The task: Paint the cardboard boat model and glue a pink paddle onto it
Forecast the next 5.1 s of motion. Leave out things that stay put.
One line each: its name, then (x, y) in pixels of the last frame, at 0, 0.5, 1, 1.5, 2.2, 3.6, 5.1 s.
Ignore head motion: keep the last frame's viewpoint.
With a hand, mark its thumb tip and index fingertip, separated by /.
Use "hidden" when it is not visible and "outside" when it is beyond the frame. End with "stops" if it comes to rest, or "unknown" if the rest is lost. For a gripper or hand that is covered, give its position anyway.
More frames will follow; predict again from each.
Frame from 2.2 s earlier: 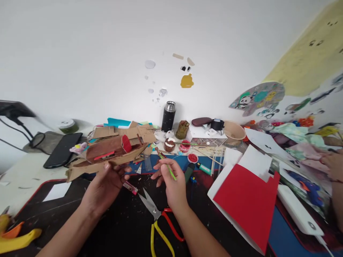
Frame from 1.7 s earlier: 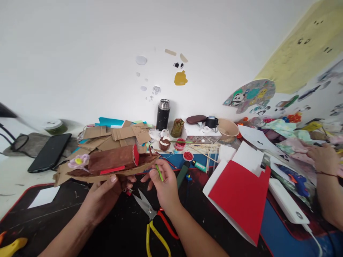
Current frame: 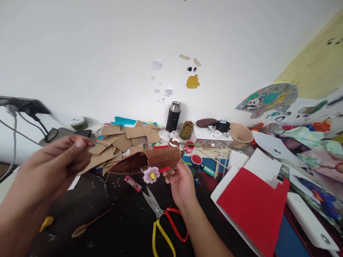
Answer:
brown cardboard boat model with pink flower: (150, 161) (149, 161) (151, 160) (151, 158) (142, 169) (113, 149) (125, 151)
green paintbrush: hidden hidden hidden hidden (179, 166) (164, 164) (170, 168)
right hand: (175, 157)/(173, 165) (173, 158)/(174, 164) (172, 158)/(172, 164) (174, 157)/(173, 164) (169, 160)/(169, 166) (169, 160)/(164, 164) (178, 165)/(165, 167)

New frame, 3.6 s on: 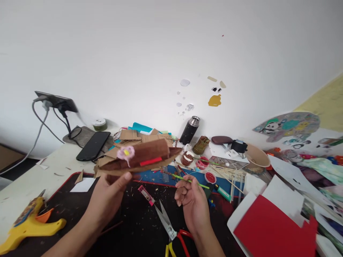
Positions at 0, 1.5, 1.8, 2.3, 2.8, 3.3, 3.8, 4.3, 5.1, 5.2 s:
brown cardboard boat model with pink flower: (140, 158) (147, 160) (146, 159) (147, 158) (148, 159) (148, 161) (148, 161) (148, 160) (146, 158) (145, 158)
green paintbrush: (186, 180) (196, 187) (195, 186) (195, 183) (192, 185) (186, 187) (186, 186) (193, 183) (198, 180) (198, 180)
left hand: (134, 171)/(130, 163) (141, 169)/(135, 170) (139, 169)/(130, 174) (139, 170)/(131, 173) (142, 170)/(131, 178) (143, 170)/(132, 175) (142, 170)/(131, 176) (140, 170)/(135, 173) (138, 168)/(135, 169) (137, 167)/(137, 168)
right hand: (193, 177)/(184, 179) (206, 185)/(190, 184) (203, 184)/(188, 184) (205, 181)/(191, 181) (199, 182)/(185, 184) (193, 184)/(179, 186) (194, 183)/(181, 184) (201, 180)/(187, 181) (207, 177)/(194, 178) (208, 176)/(194, 178)

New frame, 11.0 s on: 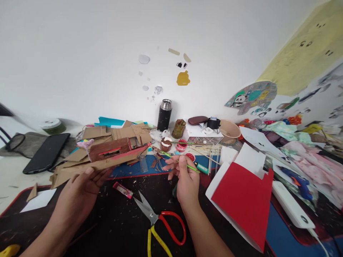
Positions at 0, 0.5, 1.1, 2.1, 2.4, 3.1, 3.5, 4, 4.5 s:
green paintbrush: (175, 159) (175, 159) (171, 162) (172, 162) (174, 160) (166, 168) (166, 166) (165, 167) (159, 171)
left hand: (98, 165)/(97, 166) (98, 165)/(97, 166) (97, 163)/(97, 165) (96, 163)/(99, 160) (97, 162)/(99, 161) (98, 166)/(96, 170) (98, 167)/(96, 169) (98, 167)/(93, 175) (103, 167)/(98, 173)
right hand: (182, 154)/(171, 159) (182, 154)/(172, 159) (179, 158)/(168, 164) (180, 157)/(169, 162) (180, 157)/(170, 162) (169, 164)/(158, 169) (171, 162)/(161, 166) (169, 163)/(159, 168) (163, 168)/(152, 172)

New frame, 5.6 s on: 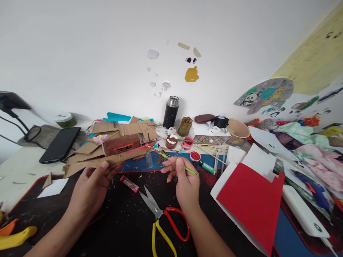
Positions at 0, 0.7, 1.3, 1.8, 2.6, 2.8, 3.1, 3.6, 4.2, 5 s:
brown cardboard boat model with pink flower: (120, 149) (121, 149) (121, 149) (122, 150) (123, 150) (124, 151) (124, 151) (123, 150) (127, 150) (124, 150)
green paintbrush: (174, 161) (171, 163) (164, 167) (155, 172) (157, 171) (154, 172) (155, 172) (157, 170) (150, 175) (156, 171)
left hand: (110, 161)/(104, 168) (111, 161)/(105, 168) (111, 160)/(102, 171) (112, 160)/(104, 170) (112, 160)/(107, 168) (115, 160)/(112, 163) (114, 160)/(110, 165) (113, 160)/(104, 171) (118, 161)/(112, 167) (114, 160)/(108, 168)
right hand: (179, 157)/(168, 162) (176, 159)/(165, 163) (169, 165)/(158, 169) (158, 172)/(147, 177) (162, 169)/(151, 173) (158, 172)/(147, 176) (159, 171)/(148, 175) (162, 169)/(151, 173) (154, 175)/(141, 180) (160, 170)/(149, 173)

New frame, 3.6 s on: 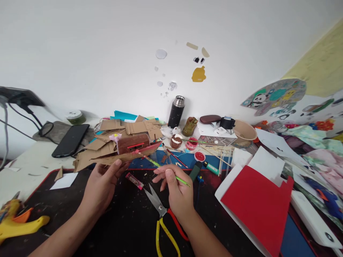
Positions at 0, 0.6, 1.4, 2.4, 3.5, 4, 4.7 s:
green paintbrush: (163, 168) (156, 173) (163, 170) (157, 173) (160, 171) (155, 175) (160, 171)
left hand: (121, 157)/(112, 167) (125, 158)/(120, 164) (122, 157)/(116, 164) (124, 158)/(119, 161) (121, 157)/(114, 165) (126, 159)/(120, 162) unknown
right hand: (168, 168)/(157, 171) (160, 173)/(148, 178) (166, 169)/(156, 172) (158, 175)/(147, 178) (162, 171)/(151, 175) (157, 176)/(145, 179) (162, 171)/(151, 175)

